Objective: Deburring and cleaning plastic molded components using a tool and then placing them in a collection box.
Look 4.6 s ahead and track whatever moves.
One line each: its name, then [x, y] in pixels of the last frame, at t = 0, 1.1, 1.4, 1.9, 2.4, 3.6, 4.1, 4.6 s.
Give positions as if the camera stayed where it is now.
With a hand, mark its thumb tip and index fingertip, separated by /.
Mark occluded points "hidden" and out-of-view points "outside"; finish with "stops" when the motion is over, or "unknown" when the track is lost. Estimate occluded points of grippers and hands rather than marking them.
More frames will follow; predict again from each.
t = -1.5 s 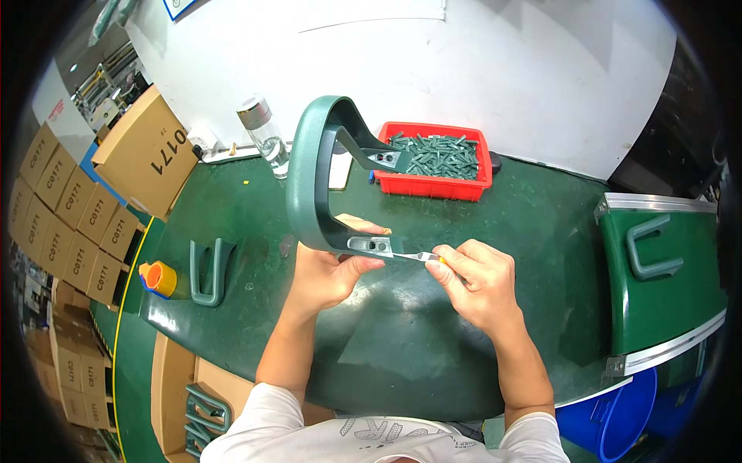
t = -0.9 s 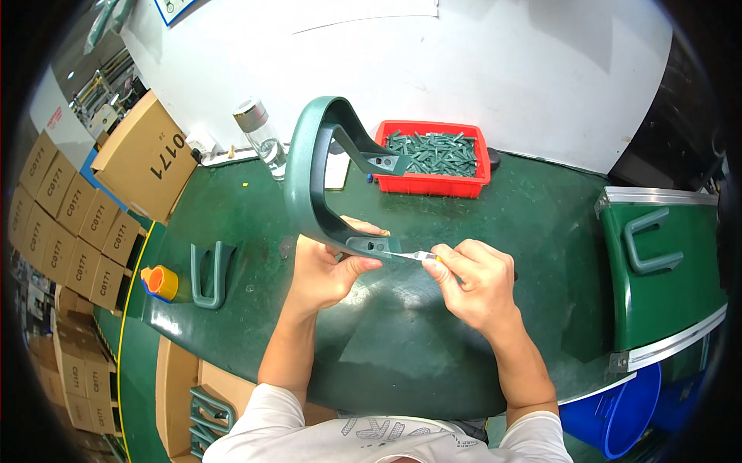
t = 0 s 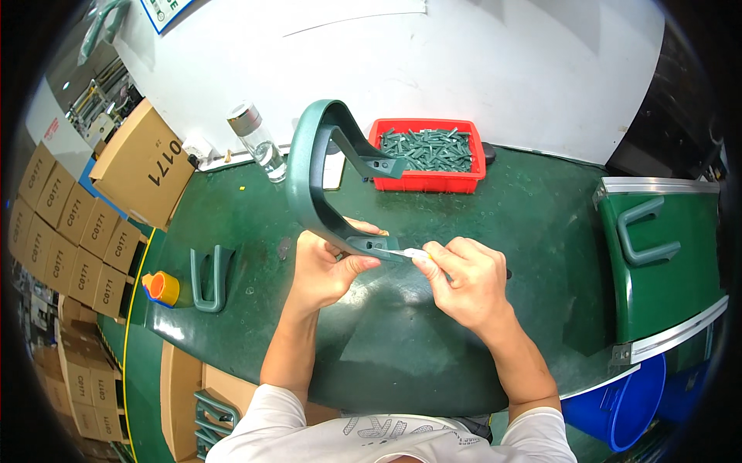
green U-shaped plastic handle: [329, 178] [357, 258] [356, 256] [353, 255] [337, 269] [360, 290] [352, 275] [352, 276]
yellow-handled deburring knife: [434, 258] [434, 307] [434, 306] [437, 302] [437, 321] [444, 305] [441, 315] [442, 311]
left hand: [383, 263]/[374, 231] [393, 307]/[387, 289] [392, 308]/[385, 289] [392, 309]/[386, 291] [386, 328]/[376, 298] [404, 351]/[400, 318] [392, 319]/[384, 295] [391, 319]/[384, 296]
right hand: [422, 261]/[431, 250] [425, 309]/[431, 301] [425, 307]/[431, 300] [427, 304]/[433, 297] [423, 324]/[429, 319] [429, 306]/[435, 301] [427, 321]/[430, 310] [428, 316]/[435, 304]

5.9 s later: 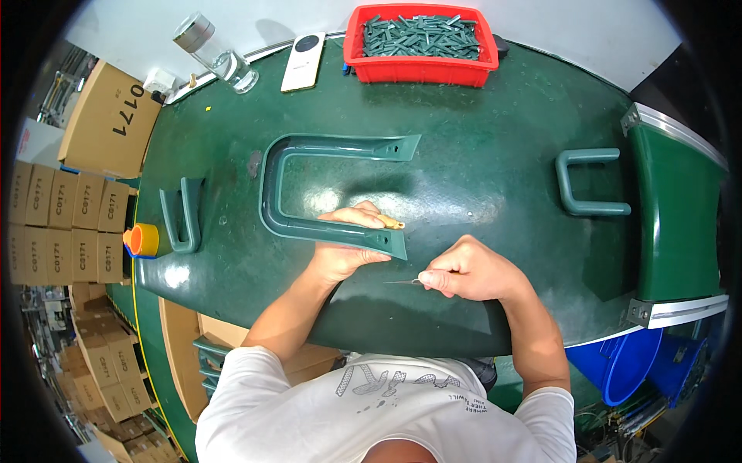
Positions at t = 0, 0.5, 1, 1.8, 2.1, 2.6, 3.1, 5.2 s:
green U-shaped plastic handle: [332, 191] [348, 201] [350, 202] [357, 214] [355, 214] [358, 212] [339, 178] [212, 311]
yellow-handled deburring knife: [441, 280] [474, 208] [472, 207] [504, 215] [490, 241] [490, 240] [500, 229] [502, 227]
left hand: [389, 267]/[382, 227] [393, 285]/[389, 242] [394, 287]/[390, 244] [391, 301]/[391, 267] [387, 300]/[388, 266] [387, 296]/[391, 261] [326, 242]/[340, 203] [225, 289]/[234, 298]
right hand: [426, 271]/[435, 280] [458, 207]/[464, 194] [456, 206]/[462, 194] [499, 182]/[487, 193] [481, 208]/[471, 238] [479, 215]/[474, 243] [491, 187]/[477, 213] [486, 183]/[476, 198]

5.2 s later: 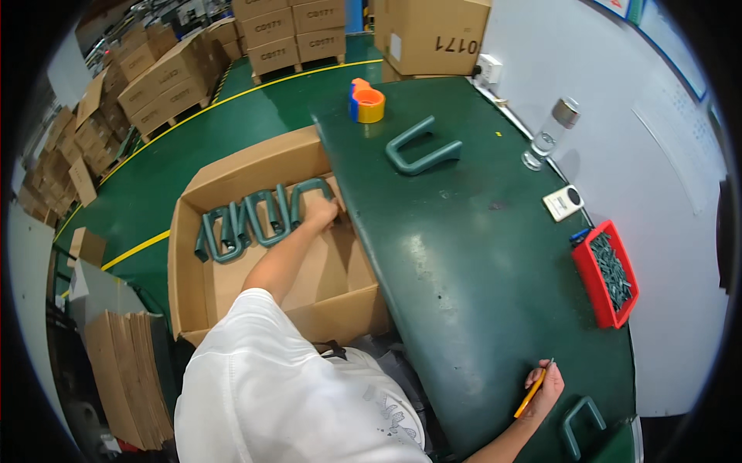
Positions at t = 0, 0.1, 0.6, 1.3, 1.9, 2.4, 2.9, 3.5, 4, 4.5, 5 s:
green U-shaped plastic handle: [311, 194] [280, 185] [307, 193] stops
green U-shaped plastic handle: [582, 425] [582, 425] [582, 421] [567, 338] [534, 319] [540, 319] [544, 320] [549, 355] [554, 345] [547, 290] [542, 313]
yellow-handled deburring knife: [533, 390] [523, 375] [571, 409] [554, 390] [528, 380] [525, 375] [525, 376] [518, 385] [502, 383] [581, 411] [543, 353]
left hand: [336, 200]/[329, 212] [318, 195]/[318, 201] [439, 203]/[446, 200] [539, 341]/[543, 338] [531, 303]/[528, 310] [535, 313]/[532, 312] [539, 321]/[534, 321] [524, 362]/[530, 351] [518, 360]/[532, 340] [534, 279]/[531, 281] [538, 285]/[540, 295]
right hand: [555, 362]/[541, 363] [548, 356]/[535, 357] [570, 395]/[582, 397] [569, 380]/[570, 370] [529, 357]/[535, 356] [528, 353]/[533, 350] [531, 353]/[537, 351] [530, 359]/[530, 361] [531, 352]/[527, 350] [587, 404]/[585, 395] [544, 334]/[540, 331]

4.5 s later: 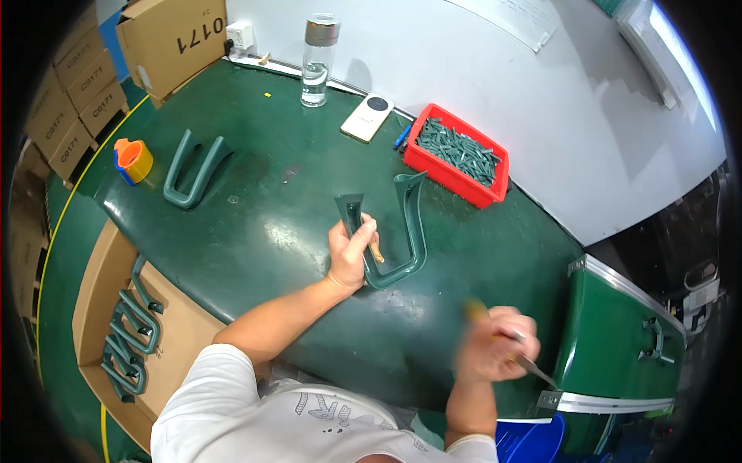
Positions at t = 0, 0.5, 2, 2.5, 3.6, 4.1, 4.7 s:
green U-shaped plastic handle: [386, 234] [399, 256] [395, 211] [393, 213] [364, 214] [366, 216] [374, 227]
yellow-handled deburring knife: [508, 341] [438, 279] [437, 293] stops
left hand: [372, 223]/[372, 226] [377, 229]/[390, 234] [400, 275]/[398, 263] [396, 276]/[395, 267] [388, 278]/[390, 254] [387, 282]/[389, 258] [393, 301]/[396, 276]
right hand: [510, 333]/[502, 322] [425, 263]/[420, 260] [420, 285]/[428, 284] [420, 285]/[428, 283] [420, 295]/[424, 293] [421, 294]/[425, 292] [426, 285]/[430, 285]

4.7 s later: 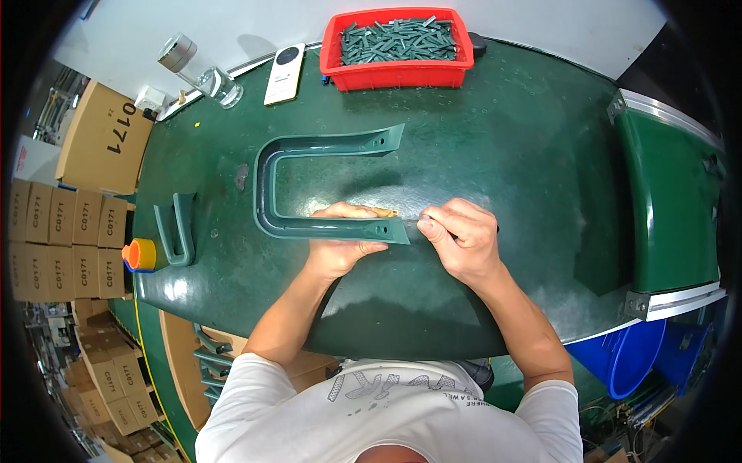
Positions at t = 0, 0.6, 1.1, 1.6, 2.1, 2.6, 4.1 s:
green U-shaped plastic handle: [325, 188] [329, 185] [316, 175] [323, 183] [325, 184] [343, 192] [358, 208]
yellow-handled deburring knife: [443, 222] [445, 231] [427, 256] [448, 216] [447, 215] [476, 193] [488, 221]
left hand: [390, 254]/[379, 226] [387, 245]/[375, 216] [371, 225]/[355, 196] [373, 226]/[364, 199] [374, 228]/[365, 201] [391, 263]/[383, 227] [392, 290]/[391, 253]
right hand: [420, 219]/[428, 216] [420, 227]/[434, 241] [404, 258]/[421, 260] [427, 219]/[434, 208] [425, 219]/[434, 208] [460, 185]/[461, 182] [482, 175]/[469, 204]

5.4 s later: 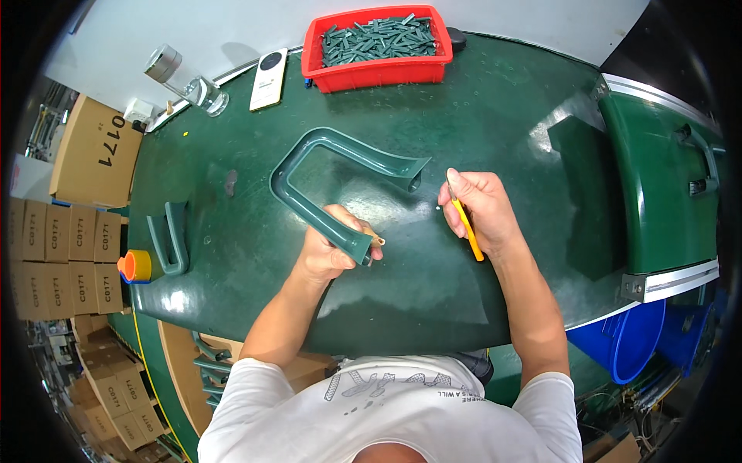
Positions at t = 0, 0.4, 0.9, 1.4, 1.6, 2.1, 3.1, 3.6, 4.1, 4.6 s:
green U-shaped plastic handle: [344, 189] [346, 187] [347, 185] [332, 197] [326, 202] [324, 202] [237, 230] [208, 359] [232, 347] [233, 347]
yellow-handled deburring knife: [464, 218] [470, 210] [473, 206] [404, 251] [392, 251] [391, 255] [481, 199] stops
left hand: [350, 269]/[356, 225] [320, 255]/[339, 214] [313, 250]/[336, 212] [299, 225]/[335, 204] [290, 225]/[337, 209] [287, 223]/[337, 214] [301, 246]/[291, 243] [236, 374]/[233, 374] [224, 365]/[225, 362] [255, 359]/[246, 359]
right hand: [453, 170]/[446, 203] [464, 158]/[455, 187] [471, 156]/[460, 183] [395, 254]/[398, 247] [383, 253]/[392, 252] [381, 256]/[382, 248] [467, 161]/[457, 162] stops

